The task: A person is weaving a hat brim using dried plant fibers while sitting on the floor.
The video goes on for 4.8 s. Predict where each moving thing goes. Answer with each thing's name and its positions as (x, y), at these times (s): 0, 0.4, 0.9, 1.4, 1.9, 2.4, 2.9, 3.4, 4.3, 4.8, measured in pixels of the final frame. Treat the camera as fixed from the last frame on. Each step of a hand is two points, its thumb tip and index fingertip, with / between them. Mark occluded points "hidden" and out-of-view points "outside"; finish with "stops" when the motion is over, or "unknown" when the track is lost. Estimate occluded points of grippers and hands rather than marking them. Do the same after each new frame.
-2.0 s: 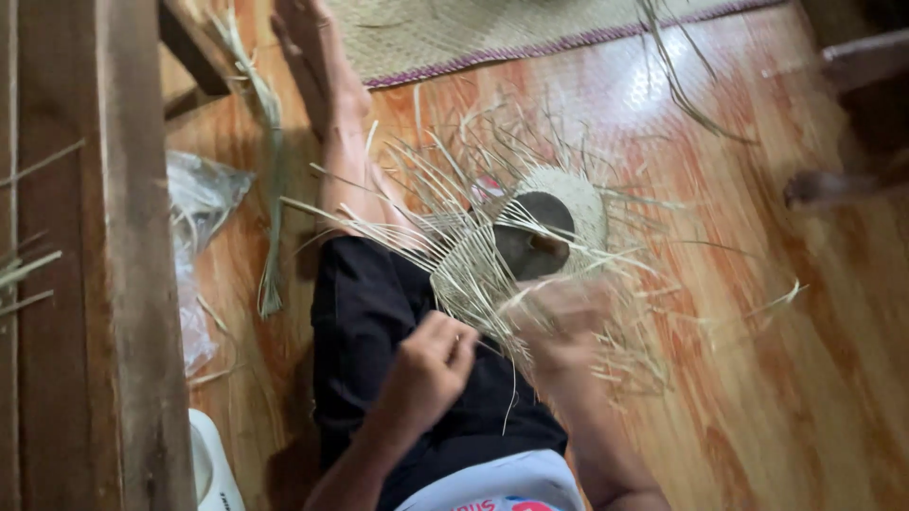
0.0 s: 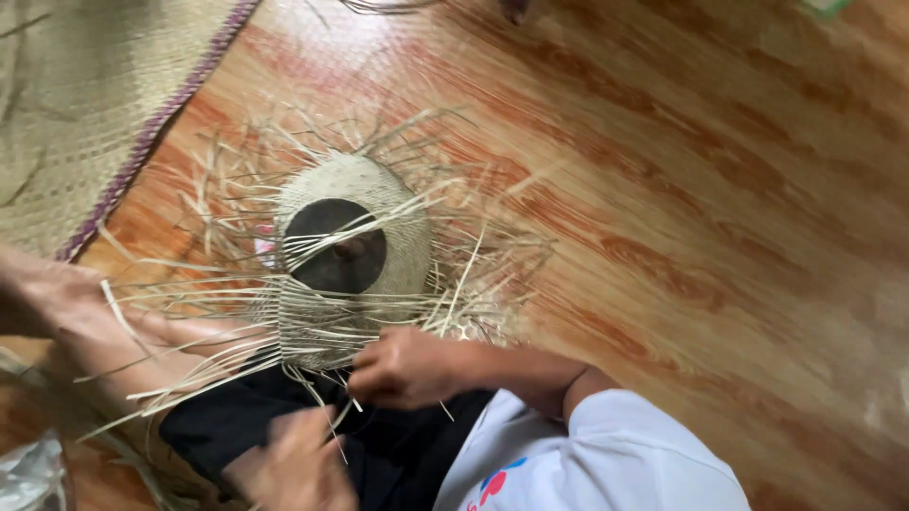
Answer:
long dried fiber strip: (342, 413) (332, 421) (333, 417) (364, 378) (276, 415) (332, 428) (341, 368) (369, 328) (339, 416) (324, 411)
left hand: (346, 433)/(337, 413) (356, 440)/(360, 447) outside outside outside (336, 436)/(332, 432) outside outside (358, 435)/(370, 441) (179, 375)/(170, 378)
right hand: (371, 391)/(365, 387) (364, 412)/(358, 404) (379, 288)/(387, 287) (448, 201)/(451, 212) (420, 261)/(413, 257) (354, 409)/(351, 421) (517, 242)/(512, 245) (646, 129)/(631, 118) (355, 427)/(335, 436) (488, 175)/(476, 175)

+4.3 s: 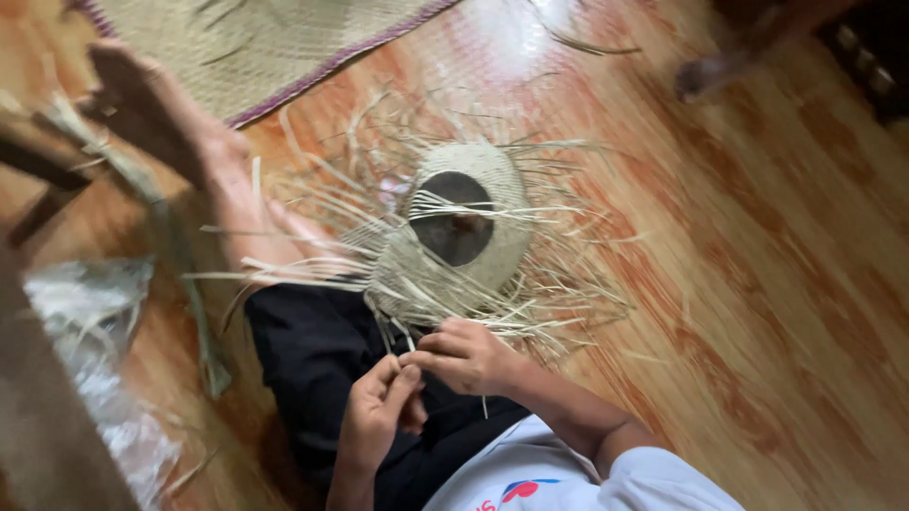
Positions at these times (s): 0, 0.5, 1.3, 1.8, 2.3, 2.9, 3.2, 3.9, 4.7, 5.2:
long dried fiber strip: (411, 346) (385, 339) (336, 352) (304, 316) (314, 310) (320, 310) (297, 288) (368, 231) (357, 236) hidden
left hand: (411, 373)/(417, 384) (292, 244)/(281, 243) (307, 386)/(312, 387) (285, 330)/(291, 333) (321, 309)/(320, 311) (324, 307)/(324, 296) (326, 297)/(329, 292) (336, 292)/(338, 293) stops
right hand: (425, 360)/(408, 357) (621, 222)/(610, 217) (360, 327)/(355, 328) (319, 293)/(325, 289) (320, 292)/(325, 284) (320, 300)/(324, 290) (319, 302)/(325, 293) (412, 161)/(419, 155) (425, 266)/(404, 242) (406, 273)/(373, 250)

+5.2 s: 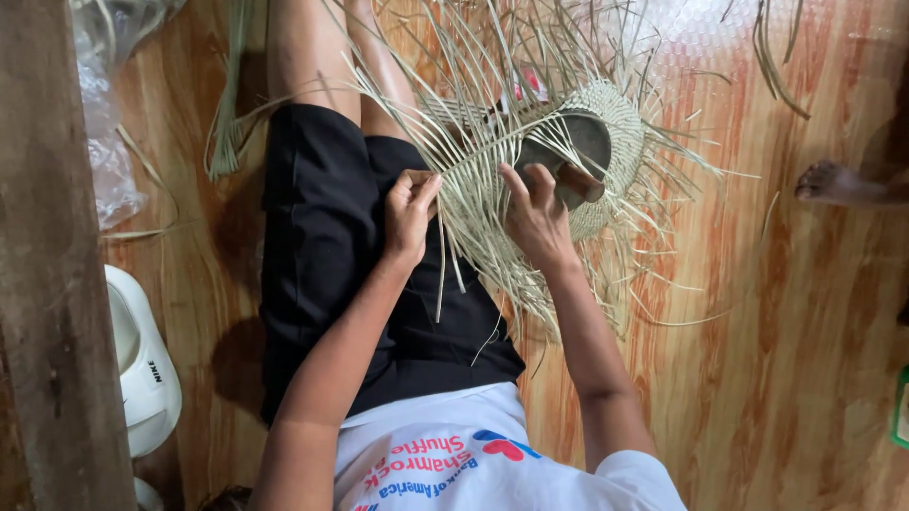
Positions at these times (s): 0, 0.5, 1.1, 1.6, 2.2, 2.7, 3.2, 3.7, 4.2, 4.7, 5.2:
partly woven straw hat: (543, 168) (537, 173) (544, 178) (547, 198) (555, 197) (563, 204) (550, 207) (548, 206) (559, 212) (569, 226) (576, 224)
left hand: (441, 178)/(437, 180) (441, 177)/(438, 181) (446, 192)/(444, 198) (453, 191)/(450, 194) (464, 210)/(461, 214) (467, 215)/(464, 220) (455, 213)/(452, 215) (455, 209)/(454, 212) (454, 224)/(452, 224) (464, 231)/(460, 232) (465, 229)/(463, 229)
right hand: (507, 208)/(506, 169) (582, 134)/(618, 132) (573, 188)/(584, 181) (556, 209)/(588, 167) (599, 201)/(605, 195) (604, 219)/(609, 212) (541, 237)/(565, 180) (508, 214)/(506, 201) (500, 230)/(475, 216) (510, 234)/(510, 209) (513, 238)/(511, 233)

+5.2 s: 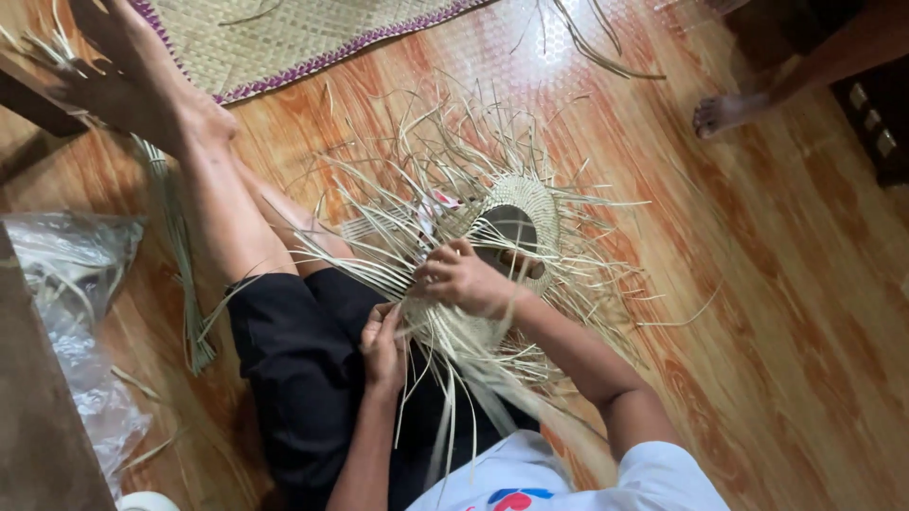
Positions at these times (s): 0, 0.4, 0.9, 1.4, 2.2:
partly woven straw hat: (486, 255) (490, 264) (492, 264) (490, 263) (463, 258)
right hand: (418, 297)/(417, 293) (404, 315)/(412, 310) (403, 302)/(411, 301) (398, 319)/(412, 317) (397, 320)/(395, 317)

